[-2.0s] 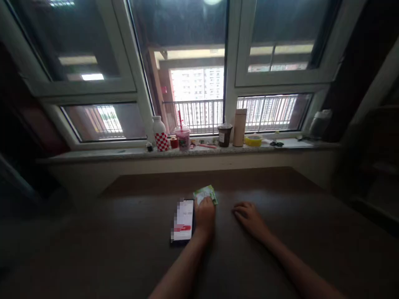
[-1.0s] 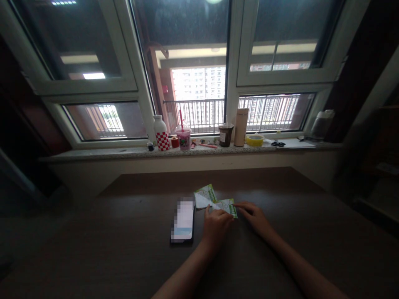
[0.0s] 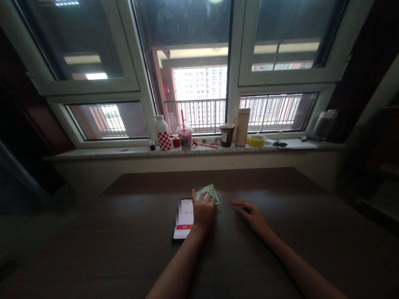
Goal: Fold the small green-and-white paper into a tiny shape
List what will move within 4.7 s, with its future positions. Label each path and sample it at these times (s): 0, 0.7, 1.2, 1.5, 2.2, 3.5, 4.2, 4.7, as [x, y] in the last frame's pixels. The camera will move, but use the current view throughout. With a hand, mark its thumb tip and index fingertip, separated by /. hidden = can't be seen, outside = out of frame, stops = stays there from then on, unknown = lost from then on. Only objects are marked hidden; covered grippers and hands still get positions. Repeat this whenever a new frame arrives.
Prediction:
small green-and-white paper: [206, 197] [211, 199] [220, 210] [220, 212] [224, 219] [227, 220] [225, 220] [224, 218]
left hand: [215, 201]/[218, 201] [216, 205]/[223, 205] [225, 220]/[230, 220] [222, 224]/[226, 222] [225, 232]/[227, 223] [218, 222]/[223, 217] [221, 229]/[224, 223] [222, 231]/[225, 223]
right hand: [237, 208]/[232, 204] [239, 209]/[233, 207] [235, 215]/[228, 211] [234, 220]/[228, 218] [235, 234]/[229, 220] [233, 218]/[233, 220] [233, 222]/[229, 220] [233, 226]/[226, 222]

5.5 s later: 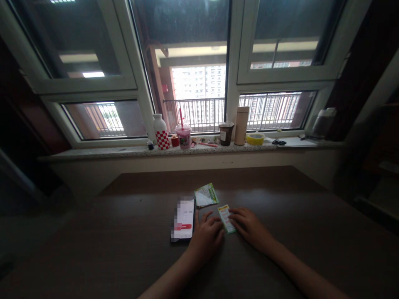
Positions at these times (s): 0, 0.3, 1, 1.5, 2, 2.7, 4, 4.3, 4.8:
left hand: [222, 232]/[227, 227] [222, 231]/[226, 224] [223, 232]/[225, 222] [223, 232]/[225, 221] [225, 232]/[226, 217] [225, 225]/[226, 221] stops
right hand: [234, 222]/[227, 218] [234, 222]/[226, 219] [232, 223]/[226, 220] [232, 222]/[226, 219] [232, 223]/[226, 220] [233, 223]/[226, 217] [236, 224]/[230, 214] [239, 229]/[233, 218] [238, 222]/[233, 221]

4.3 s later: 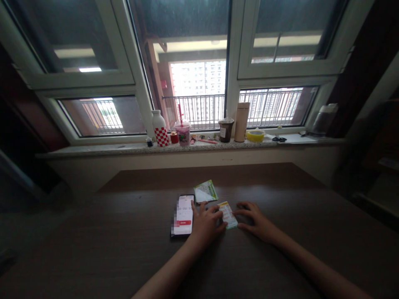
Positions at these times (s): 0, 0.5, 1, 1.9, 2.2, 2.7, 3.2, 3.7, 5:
right hand: [238, 225]/[233, 215] [237, 218]/[233, 217] [232, 208]/[228, 205] [229, 206]/[228, 205] [230, 209]/[228, 205] [236, 219]/[231, 211] [238, 225]/[234, 213] [236, 216]/[233, 215] [230, 205]/[227, 201]

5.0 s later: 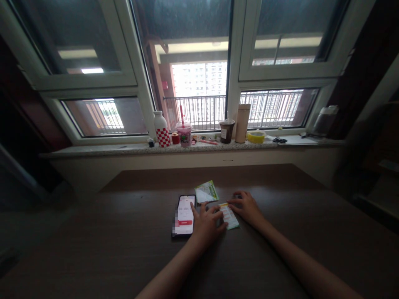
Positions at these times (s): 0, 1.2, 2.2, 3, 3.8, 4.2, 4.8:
right hand: [231, 205]/[228, 202] [239, 225]/[233, 211] [236, 212]/[232, 210] [233, 205]/[229, 202] [234, 216]/[230, 205] [238, 225]/[232, 208] [239, 219]/[237, 221]

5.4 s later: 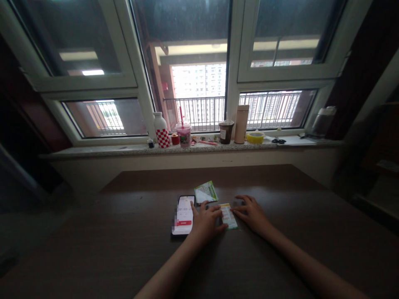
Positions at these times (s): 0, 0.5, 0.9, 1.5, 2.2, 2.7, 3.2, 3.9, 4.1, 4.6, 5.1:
right hand: [234, 211]/[231, 210] [231, 205]/[228, 203] [231, 207]/[229, 206] [234, 218]/[231, 210] [238, 227]/[233, 213] [238, 223]/[235, 224] [236, 214]/[232, 213] [232, 204]/[229, 203] [233, 205]/[229, 203] [232, 210]/[230, 206] [236, 222]/[231, 210]

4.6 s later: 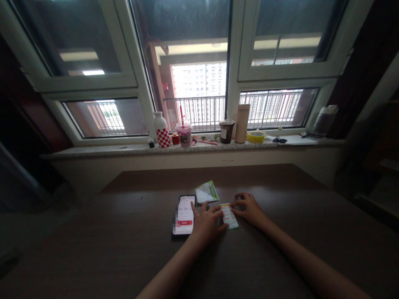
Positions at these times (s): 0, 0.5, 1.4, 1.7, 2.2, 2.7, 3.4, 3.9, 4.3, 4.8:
right hand: [233, 209]/[231, 206] [237, 221]/[232, 209] [239, 221]/[236, 221] [236, 215]/[234, 215] [234, 207]/[230, 203] [233, 209]/[230, 204] [235, 216]/[231, 208] [238, 224]/[232, 210] [239, 227]/[233, 212] [239, 218]/[235, 217]

